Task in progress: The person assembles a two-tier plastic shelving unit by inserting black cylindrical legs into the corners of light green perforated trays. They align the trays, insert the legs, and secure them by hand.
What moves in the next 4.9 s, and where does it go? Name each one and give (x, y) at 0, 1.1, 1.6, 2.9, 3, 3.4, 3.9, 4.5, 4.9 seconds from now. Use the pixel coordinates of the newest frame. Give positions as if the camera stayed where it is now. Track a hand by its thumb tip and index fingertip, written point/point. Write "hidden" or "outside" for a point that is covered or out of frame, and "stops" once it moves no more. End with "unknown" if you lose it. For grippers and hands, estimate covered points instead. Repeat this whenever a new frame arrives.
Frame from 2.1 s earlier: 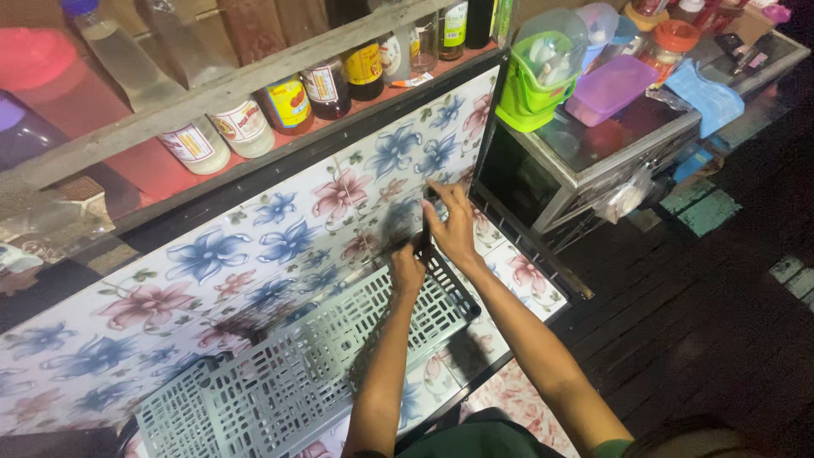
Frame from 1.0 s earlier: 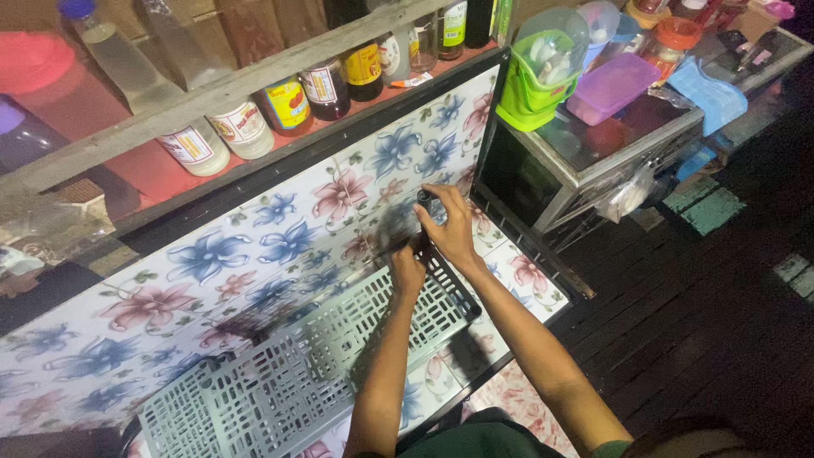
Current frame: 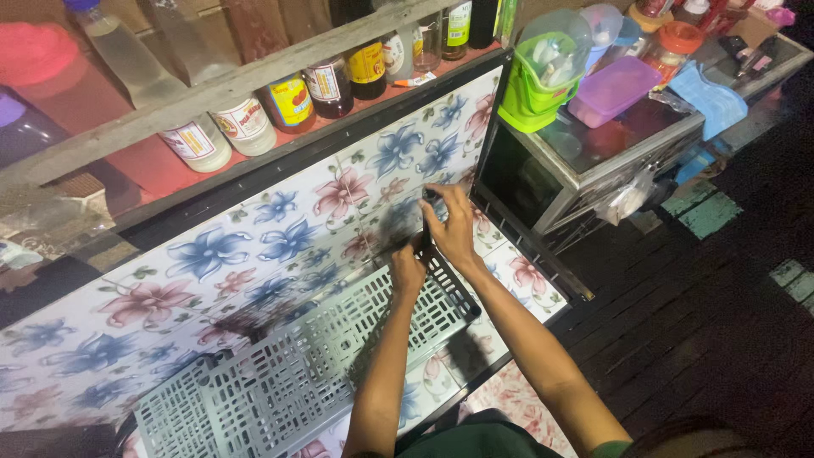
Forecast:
right hand: (423, 203)/(429, 185) (418, 209)/(426, 186) (426, 204)/(442, 172) (425, 202)/(431, 171) (424, 203)/(425, 175) (422, 203)/(428, 176) (413, 209)/(419, 188) (415, 208)/(423, 184) (422, 203)/(427, 174)

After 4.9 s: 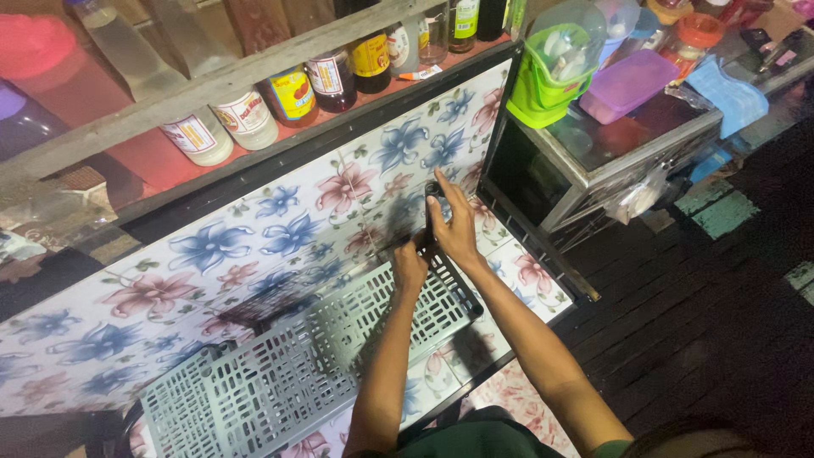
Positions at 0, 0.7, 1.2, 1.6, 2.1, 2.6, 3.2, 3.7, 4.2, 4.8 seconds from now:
black cylindrical shelf leg: (429, 224) (428, 224) (428, 225) (429, 224) (431, 224) (440, 213) (265, 327) outside outside outside
left hand: (429, 246)/(426, 230) (431, 245)/(427, 230) (422, 247)/(425, 230) (429, 246)/(427, 229) (426, 246)/(426, 231) (417, 241)/(405, 226) (256, 370)/(213, 360) outside outside outside
right hand: (431, 199)/(437, 170) (429, 200)/(435, 167) (426, 199)/(433, 174) (431, 199)/(431, 173) (437, 198)/(437, 169) (475, 194)/(479, 177) (304, 294)/(306, 267) outside/(131, 457) outside outside

